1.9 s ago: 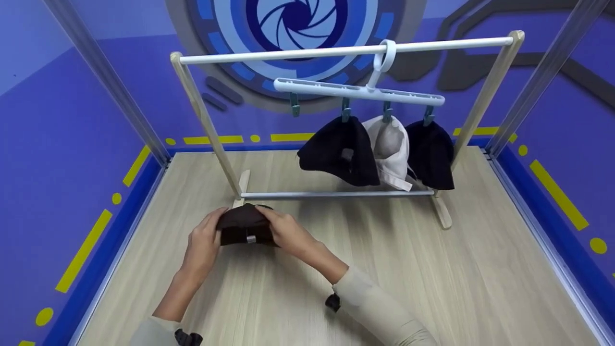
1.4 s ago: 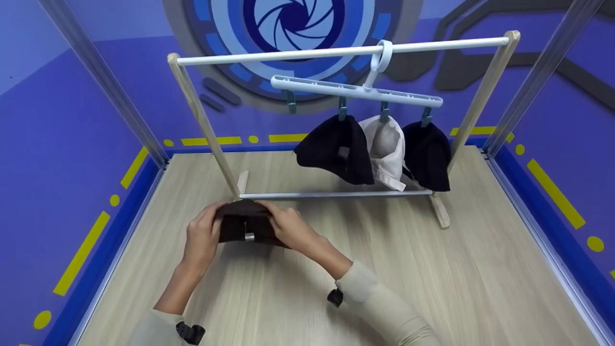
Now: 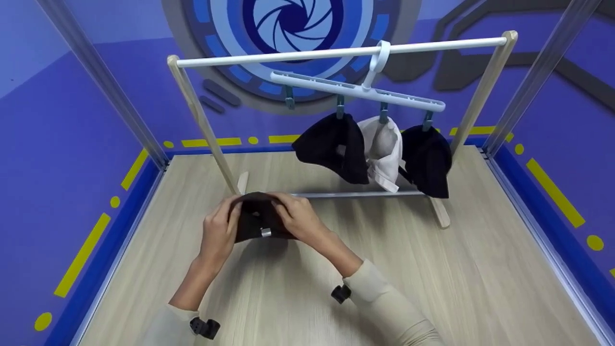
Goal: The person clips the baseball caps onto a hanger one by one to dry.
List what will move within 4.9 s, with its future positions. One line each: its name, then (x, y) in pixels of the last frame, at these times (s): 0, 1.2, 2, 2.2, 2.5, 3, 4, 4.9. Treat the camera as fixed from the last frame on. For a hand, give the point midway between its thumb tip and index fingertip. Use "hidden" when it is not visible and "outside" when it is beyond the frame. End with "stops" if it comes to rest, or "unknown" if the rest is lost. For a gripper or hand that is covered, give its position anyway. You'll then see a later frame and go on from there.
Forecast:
dark brown baseball cap: (260, 217) (279, 207) (292, 201) (293, 199) (295, 197) (299, 196) (303, 186) (303, 173)
left hand: (246, 205) (266, 192) (278, 187) (279, 183) (281, 181) (286, 180) (291, 167) (291, 148)
right hand: (273, 201) (290, 191) (303, 183) (305, 180) (305, 176) (309, 171) (314, 161) (311, 150)

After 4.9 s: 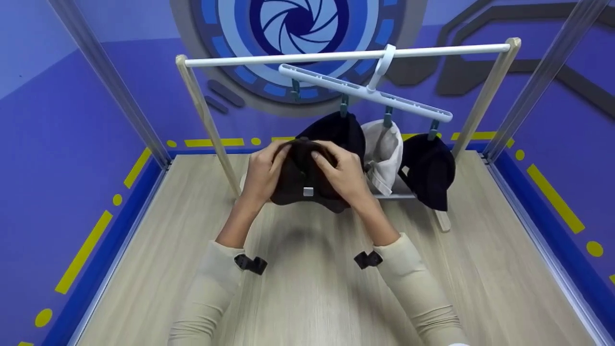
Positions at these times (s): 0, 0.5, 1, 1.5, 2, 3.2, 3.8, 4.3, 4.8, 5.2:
dark brown baseball cap: (307, 174) (305, 170) (304, 166) (307, 162) (309, 160) (308, 165) (312, 171) (315, 178) stops
light blue clip hanger: (365, 92) (365, 92) (365, 92) (365, 92) (365, 92) (365, 93) (375, 97) stops
left hand: (295, 149) (294, 142) (297, 135) (303, 128) (305, 121) (301, 92) (308, 112) (308, 121) (309, 123) (312, 126)
right hand: (315, 151) (316, 142) (318, 137) (324, 132) (329, 129) (332, 134) (333, 140) (335, 148) stops

